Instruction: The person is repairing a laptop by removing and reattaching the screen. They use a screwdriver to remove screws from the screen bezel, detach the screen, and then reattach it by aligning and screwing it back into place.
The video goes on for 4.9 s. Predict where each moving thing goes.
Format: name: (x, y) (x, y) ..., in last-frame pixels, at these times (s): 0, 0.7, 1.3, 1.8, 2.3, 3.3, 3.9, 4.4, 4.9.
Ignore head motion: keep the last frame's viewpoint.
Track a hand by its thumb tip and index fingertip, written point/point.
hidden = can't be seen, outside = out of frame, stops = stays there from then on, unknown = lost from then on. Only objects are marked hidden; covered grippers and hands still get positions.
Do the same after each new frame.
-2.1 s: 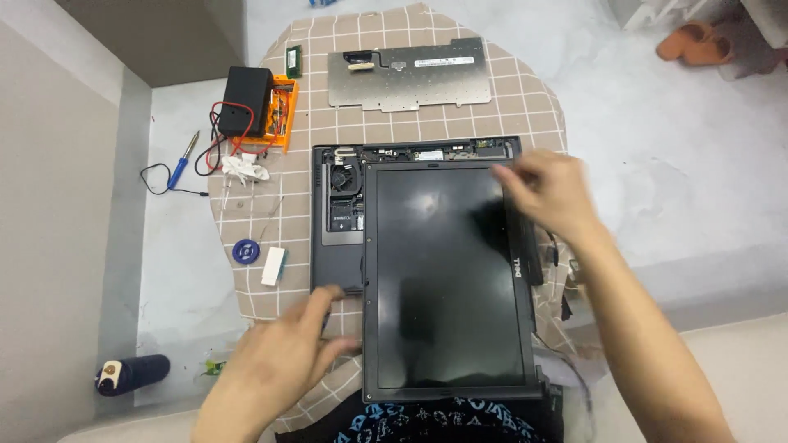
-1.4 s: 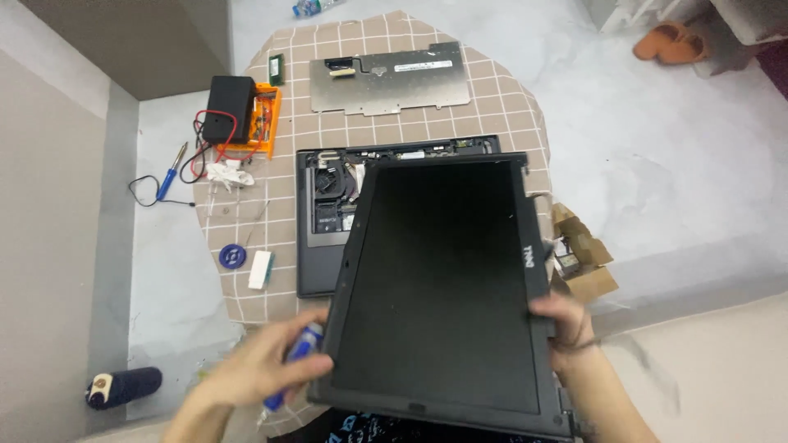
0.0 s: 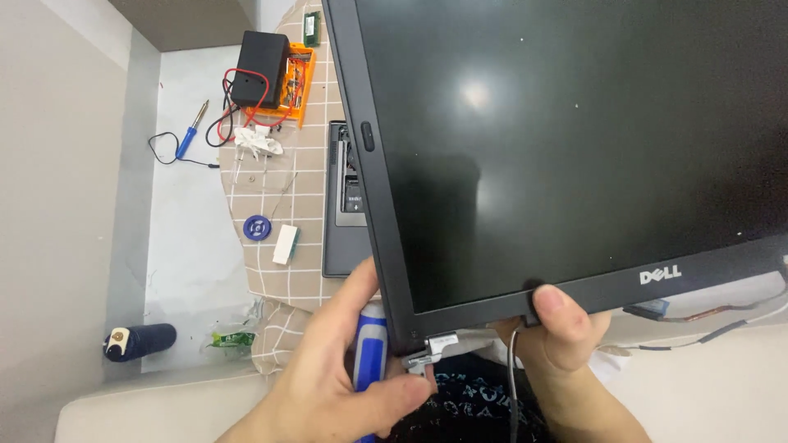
black Dell laptop screen: (566, 154) (533, 150) (393, 159) (410, 163) (401, 153) (391, 157) (457, 246) (463, 232) (464, 231)
blue-handled screwdriver: (369, 359) (360, 389) (310, 397) (331, 409) (335, 402) (328, 414) (304, 388) (313, 303) (322, 297)
left hand: (418, 389)/(416, 248) (411, 366)/(417, 274) (339, 372)/(333, 311) (360, 381)/(353, 357) (362, 374)/(350, 358) (362, 375)/(352, 351) (338, 343)/(350, 295) (339, 289)/(325, 257) (345, 289)/(331, 256)
right hand: (546, 301)/(565, 242) (505, 316)/(547, 228) (686, 184)/(664, 157) (700, 179)/(683, 194) (715, 179)/(695, 162) (718, 168)/(685, 166) (577, 165)/(569, 159) (591, 183)/(601, 171) (563, 193)/(596, 173)

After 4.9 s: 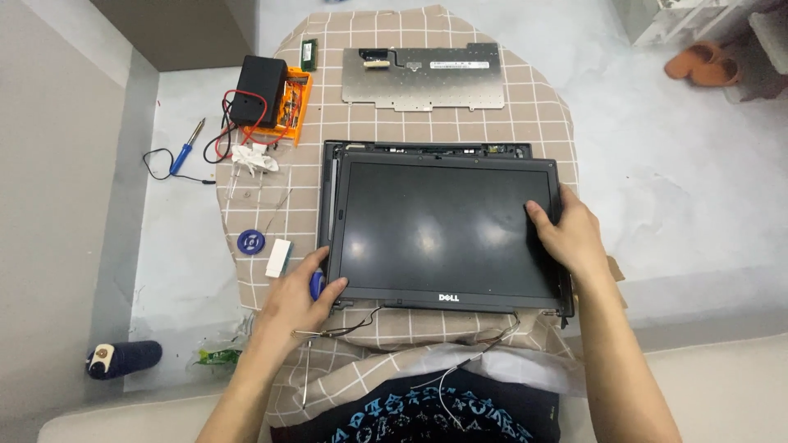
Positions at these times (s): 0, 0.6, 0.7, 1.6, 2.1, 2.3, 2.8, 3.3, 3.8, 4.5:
black Dell laptop screen: (446, 231) (444, 230) (444, 230) (444, 230) (444, 220) (447, 218) (447, 223) (447, 223) (446, 220) (442, 189)
blue-handled screwdriver: (316, 290) (280, 267) (289, 270) (307, 278) (311, 265) (312, 264) (303, 265) (308, 265) (307, 267) (298, 219)
left hand: (339, 282)/(326, 254) (301, 273)/(273, 249) (306, 273)/(285, 256) (308, 289)/(312, 269) (306, 273)/(318, 256) (311, 274)/(317, 257) (329, 266)/(307, 251) (305, 278)/(311, 248) (301, 283)/(308, 256) (299, 230)/(301, 202)
right hand: (529, 205)/(556, 191) (390, 307)/(389, 238) (364, 331)/(343, 272) (351, 303)/(342, 299) (363, 337)/(349, 307) (376, 379)/(362, 321) (319, 291)/(304, 246) (326, 296)/(311, 261) (359, 297)/(327, 250) (366, 251)/(328, 213)

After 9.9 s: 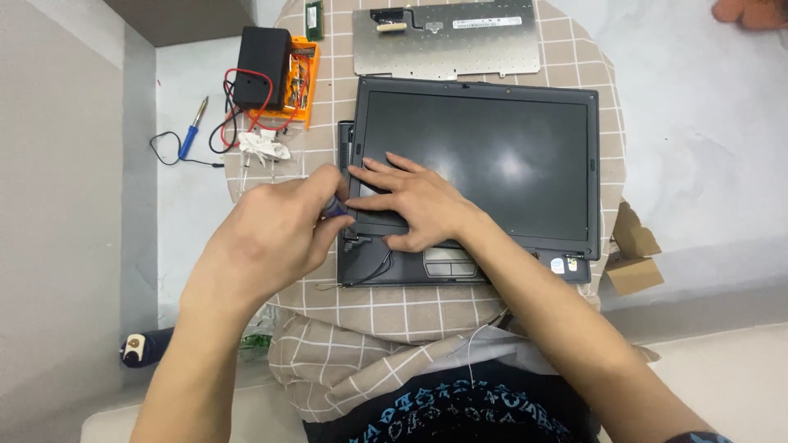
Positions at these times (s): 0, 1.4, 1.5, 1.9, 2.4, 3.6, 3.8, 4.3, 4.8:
blue-handled screwdriver: (335, 209) (325, 242) (322, 235) hidden hidden (287, 239) (281, 240) (281, 243) (291, 239)
left hand: (337, 223)/(328, 197) (312, 242)/(344, 230) (300, 228)/(325, 231) (303, 206)/(293, 217) (344, 216)/(298, 217) (269, 246)/(281, 217) (261, 247)/(265, 213) (260, 253)/(260, 217) (280, 244)/(283, 216)
right hand: (402, 241)/(351, 201) (339, 225)/(315, 210) (335, 238)/(315, 219) (319, 231)/(327, 203) (323, 240)/(321, 194) (376, 244)/(354, 200) (363, 259)/(347, 225) (348, 247)/(346, 237) (361, 253)/(343, 242)

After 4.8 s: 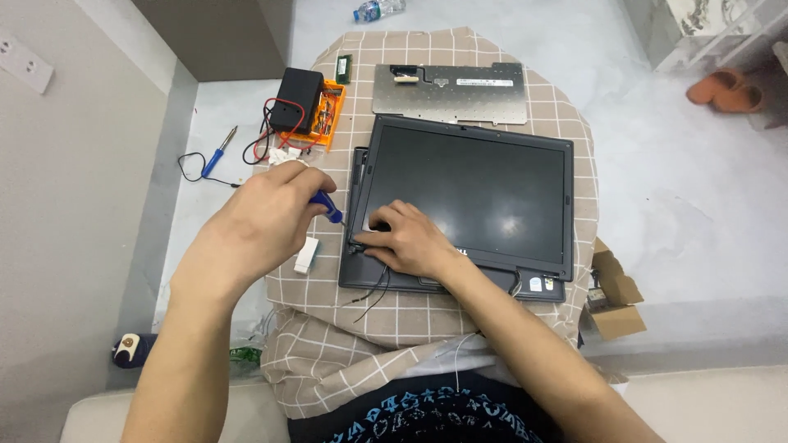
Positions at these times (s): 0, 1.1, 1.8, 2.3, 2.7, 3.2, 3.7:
black Dell laptop screen: (467, 193) (467, 193) (467, 193) (467, 193) (467, 194) (459, 201) (526, 170)
blue-handled screwdriver: (327, 207) (302, 213) (233, 208) (211, 217) (235, 203) hidden hidden
left hand: (319, 209)/(324, 189) (287, 216)/(295, 187) (209, 213)/(215, 185) (194, 225)/(198, 199) (223, 203)/(202, 156) (357, 239)/(341, 219) (361, 163)/(351, 147)
right hand: (372, 249)/(358, 238) (355, 232)/(361, 226) (327, 207)/(331, 202) (290, 183)/(289, 181) (509, 162)/(556, 141) (534, 214)/(560, 224) (653, 163)/(651, 159)

